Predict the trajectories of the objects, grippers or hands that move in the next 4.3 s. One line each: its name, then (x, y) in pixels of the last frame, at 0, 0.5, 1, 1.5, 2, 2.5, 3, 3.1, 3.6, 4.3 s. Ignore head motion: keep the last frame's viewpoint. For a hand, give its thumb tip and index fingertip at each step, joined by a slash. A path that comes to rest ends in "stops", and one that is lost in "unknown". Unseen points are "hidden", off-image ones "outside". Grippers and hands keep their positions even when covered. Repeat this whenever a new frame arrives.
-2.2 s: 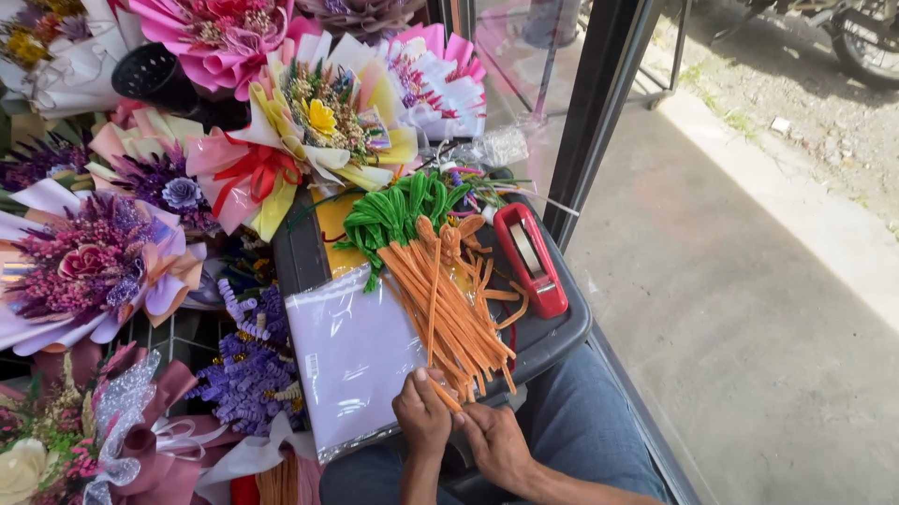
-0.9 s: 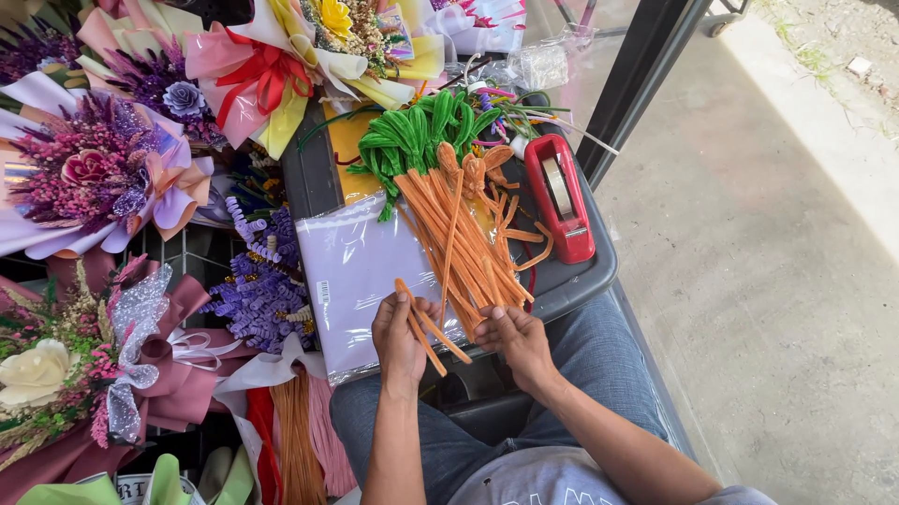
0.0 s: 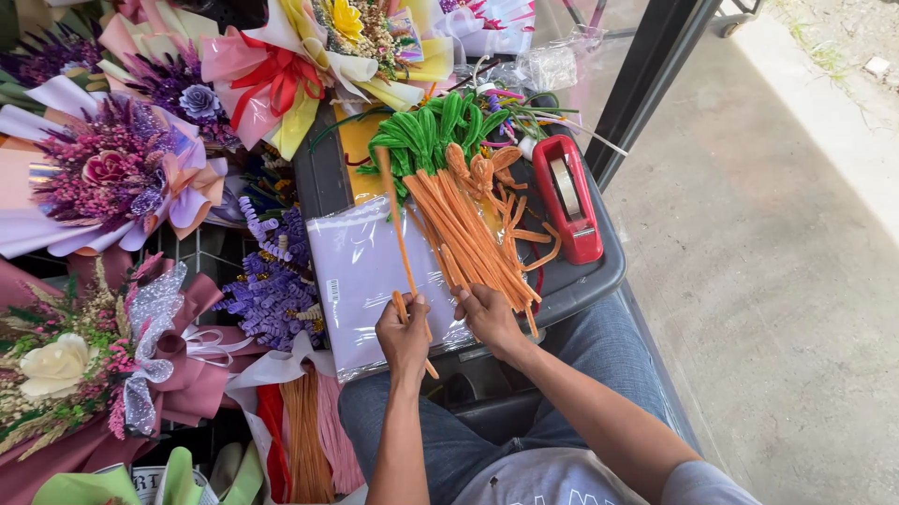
long orange pipe cleaner: (400, 245) (406, 252) (425, 260) (500, 211) (445, 255) (449, 309) (459, 305) (458, 305) (454, 305) (507, 243)
folded orange pipe cleaner: (413, 334) (412, 339) (419, 338) (428, 310) (460, 320) (462, 321) (465, 321) (465, 320) (468, 320) (469, 303)
short orange pipe cleaner: hidden (432, 285) (413, 286) (417, 245) stops
left hand: (422, 298)/(421, 300) (421, 304)/(421, 305) (430, 306)/(429, 306) (453, 322)/(418, 279) (457, 322)/(461, 315) (462, 322)/(467, 318) (464, 323)/(470, 320) (458, 324)/(463, 327) (460, 320)/(466, 328) (468, 314)/(475, 322)
right hand: (464, 291)/(452, 296) (436, 277)/(426, 273) (431, 287)/(428, 285) (472, 255)/(464, 249) (470, 292)/(474, 300) (469, 314)/(469, 305) (477, 317)/(494, 319) (477, 322)/(489, 318) (479, 313)/(488, 317) (470, 293)/(471, 294)

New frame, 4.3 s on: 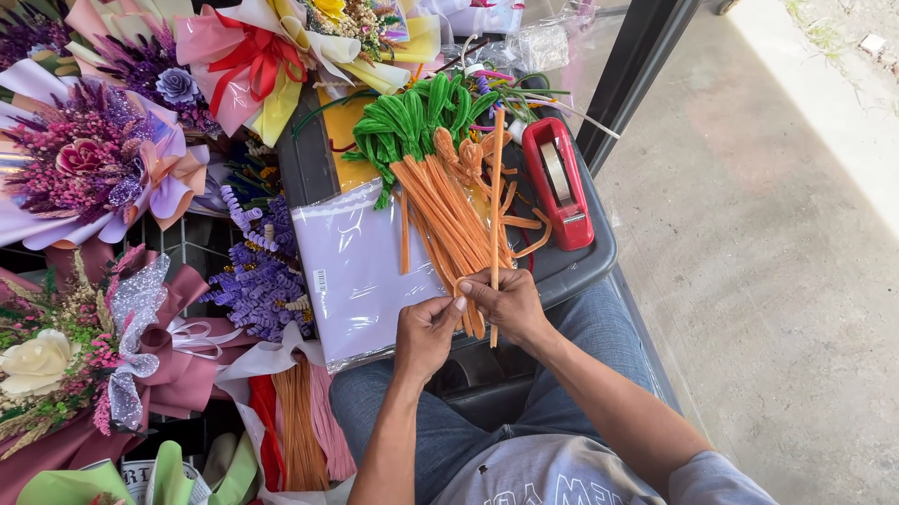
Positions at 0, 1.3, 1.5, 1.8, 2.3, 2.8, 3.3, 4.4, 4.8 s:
long orange pipe cleaner: (496, 231) (509, 224) (519, 234) (477, 248) (473, 293) (448, 288) (441, 306) (496, 321) (527, 259)
folded orange pipe cleaner: (459, 293) (461, 296) (461, 296) (449, 286) (444, 294) hidden hidden (408, 296) hidden
left hand: (458, 303)/(465, 312) (463, 304)/(468, 320) (467, 301)/(474, 316) (461, 298)/(468, 304) (458, 300)/(451, 289) (442, 301)/(462, 294) (441, 310)/(455, 313) (386, 264)/(394, 252) (393, 253)/(404, 256)
right hand: (460, 283)/(460, 284) (457, 279)/(460, 279) (455, 279)/(458, 276) (453, 281)/(453, 278) (461, 297)/(463, 331) (466, 308)/(474, 332) (469, 325)/(475, 352) (495, 325)/(491, 348) (514, 316)/(508, 320)

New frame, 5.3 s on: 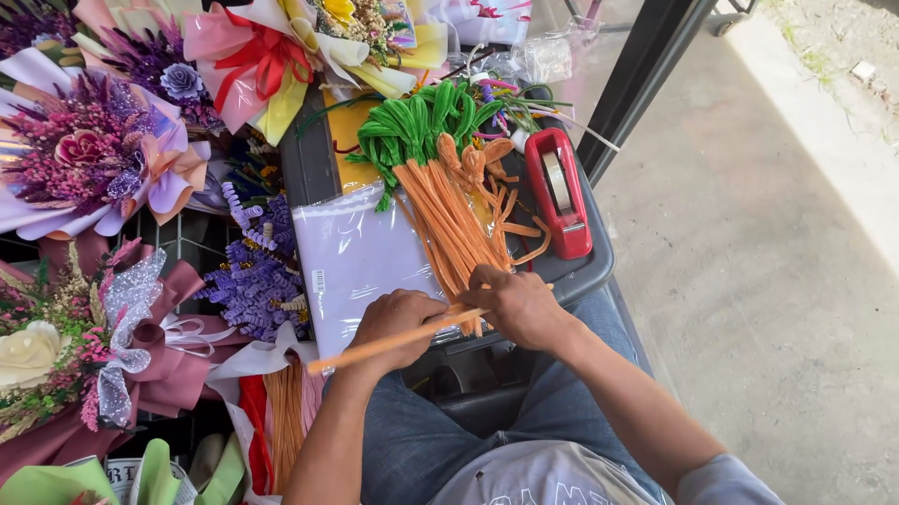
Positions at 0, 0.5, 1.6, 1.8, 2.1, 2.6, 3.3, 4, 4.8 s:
long orange pipe cleaner: (435, 327) (493, 226) (484, 269) (466, 288) (460, 301) (493, 286) (497, 317) (479, 307) (469, 304)
short orange pipe cleaner: (429, 260) (467, 314) (458, 305) (454, 311) (453, 316) (463, 315) (475, 330) (464, 315) (424, 282)
left hand: (436, 318)/(444, 331) (471, 312)/(470, 338) (472, 315)/(479, 313) (469, 317)/(471, 313) (469, 323)/(470, 316) (467, 315)/(482, 335) (462, 308)/(477, 317) (465, 316)/(467, 330) (421, 290)/(431, 292)
right hand: (473, 308)/(460, 301) (474, 293)/(471, 294) (467, 305)/(464, 298) (467, 317)/(448, 327) (468, 328)/(469, 357) (488, 320)/(492, 348) (488, 335)/(498, 365) (484, 328)/(491, 356) (502, 318)/(495, 330)

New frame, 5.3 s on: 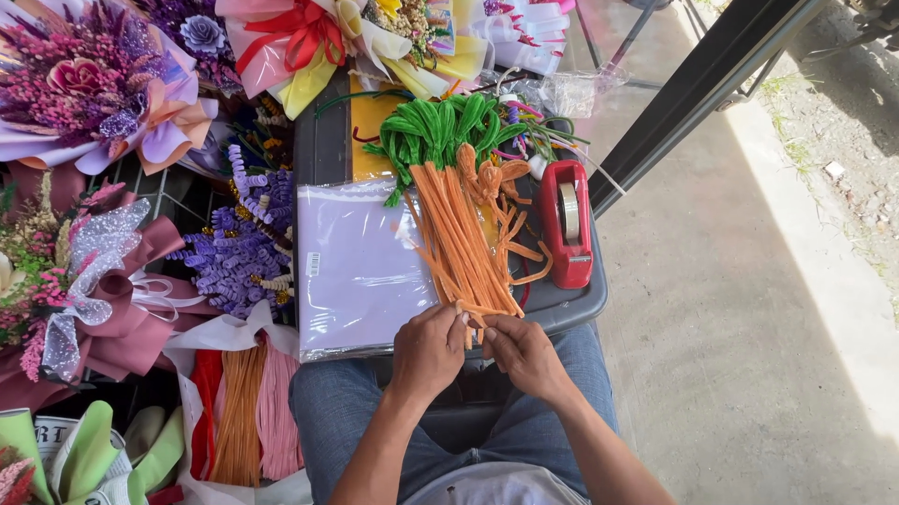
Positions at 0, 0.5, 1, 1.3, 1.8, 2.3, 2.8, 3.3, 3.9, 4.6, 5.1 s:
long orange pipe cleaner: (471, 311) (461, 291) (466, 307) (469, 317) (472, 317) (500, 339) (477, 339) (473, 337) hidden hidden (467, 316)
folded orange pipe cleaner: hidden hidden hidden hidden hidden (494, 380) (466, 375) (476, 366) (508, 350) (489, 348) (474, 347)
short orange pipe cleaner: (468, 311) (478, 320) (482, 325) (474, 325) (461, 325) (447, 326) (465, 307) (470, 322) (417, 284) (479, 318) (480, 323)
left hand: (466, 313)/(465, 324) (471, 327)/(480, 322) (473, 338)/(477, 344) (475, 339)/(474, 352) (473, 344)/(468, 363) (447, 323)/(465, 303) (478, 322)/(474, 303) (469, 330)/(476, 327) (418, 289)/(421, 288) (471, 327)/(476, 329) (469, 333)/(474, 342)
right hand: (485, 326)/(473, 346) (490, 329)/(483, 331) (480, 333)/(482, 321) (483, 326)/(482, 327) (484, 328)/(486, 332) (503, 343)/(501, 344) (485, 349)/(486, 350) (492, 346)/(494, 345) (521, 327)/(524, 328) (486, 323)/(486, 327) (481, 329)/(486, 312)

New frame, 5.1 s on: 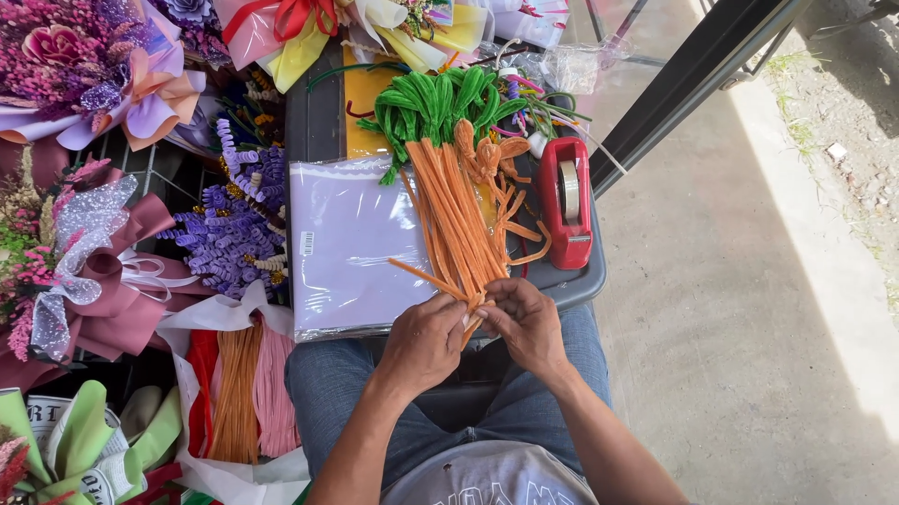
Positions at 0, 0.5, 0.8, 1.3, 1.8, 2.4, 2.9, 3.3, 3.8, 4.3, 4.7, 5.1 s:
long orange pipe cleaner: (464, 297) (464, 306) (463, 310) (462, 311) (461, 321) (450, 323) (458, 334) (450, 338) (455, 326) (420, 308) (429, 292) (470, 312)
folded orange pipe cleaner: (471, 328) (473, 346) (475, 341) (465, 347) (469, 356) (457, 359) (473, 358) (468, 358) (455, 354) (425, 339) (446, 318) (468, 362)
short orange pipe cleaner: (476, 304) (485, 343) (489, 338) (476, 345) (479, 350) (471, 358) (484, 364) (481, 365) (469, 353) (436, 340) (460, 315) (470, 355)
left hand: (465, 315)/(470, 323) (471, 320)/(472, 324) (467, 321)/(468, 339) (464, 321)/(470, 338) (463, 327)/(440, 352) (460, 327)/(449, 350) (468, 339)/(451, 359) (457, 337)/(454, 351) (458, 321)/(444, 347) (417, 299)/(422, 321) (428, 285)/(436, 285) (479, 325)/(476, 342)
right hand: (477, 311)/(482, 293) (474, 319)/(469, 312) (475, 319)/(472, 313) (478, 323)/(474, 315) (475, 326)/(468, 328) (471, 328)/(470, 331) (472, 335)/(466, 335) (464, 335)/(458, 341) (464, 326)/(456, 309) (514, 304)/(544, 254) (497, 307)/(490, 276) (501, 251)/(470, 242)

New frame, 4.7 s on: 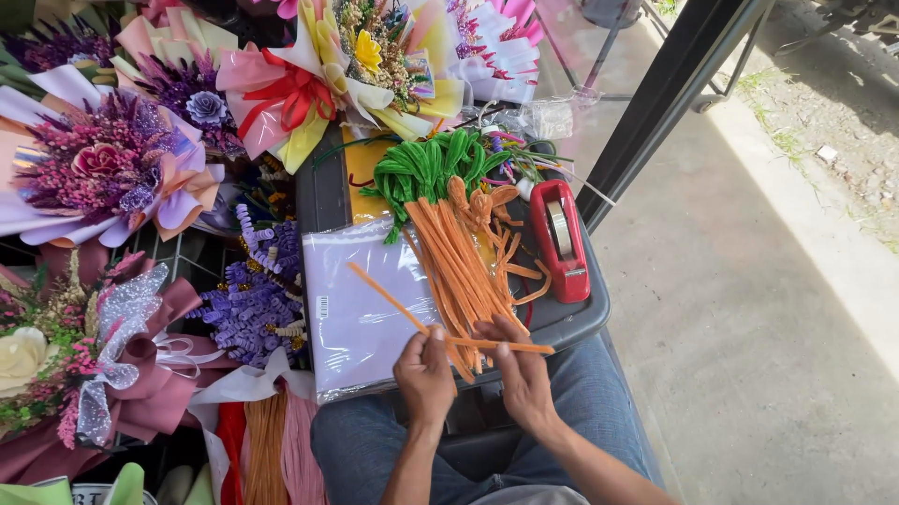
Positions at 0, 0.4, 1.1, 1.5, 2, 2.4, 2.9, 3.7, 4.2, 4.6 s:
long orange pipe cleaner: (438, 338) (478, 353) (470, 348) (466, 344) (468, 340) (469, 345) (470, 349) (471, 352) stops
folded orange pipe cleaner: (458, 362) (482, 403) (480, 389) (477, 382) (478, 378) (484, 374) (483, 378) (481, 388) (480, 394) (479, 396)
short orange pipe cleaner: (471, 358) (484, 396) (491, 390) (485, 386) (482, 379) (493, 375) (498, 382) (494, 385) (490, 391) (486, 390)
left hand: (437, 332)/(444, 331) (489, 365)/(488, 382) (477, 349)/(485, 357) (468, 343)/(475, 349) (468, 340)/(478, 339) (471, 345)/(477, 345) (478, 348)/(479, 346) (475, 355)/(472, 345) (470, 356)/(470, 352) (473, 357)/(473, 358)
right hand: (502, 345)/(493, 317) (497, 292)/(469, 287) (480, 328)/(469, 319) (476, 339)/(475, 338) (479, 339)/(473, 333) (480, 340)/(475, 335) (479, 338)/(477, 336) (474, 339)/(476, 342) (480, 345)/(475, 344) (484, 346)/(475, 346)

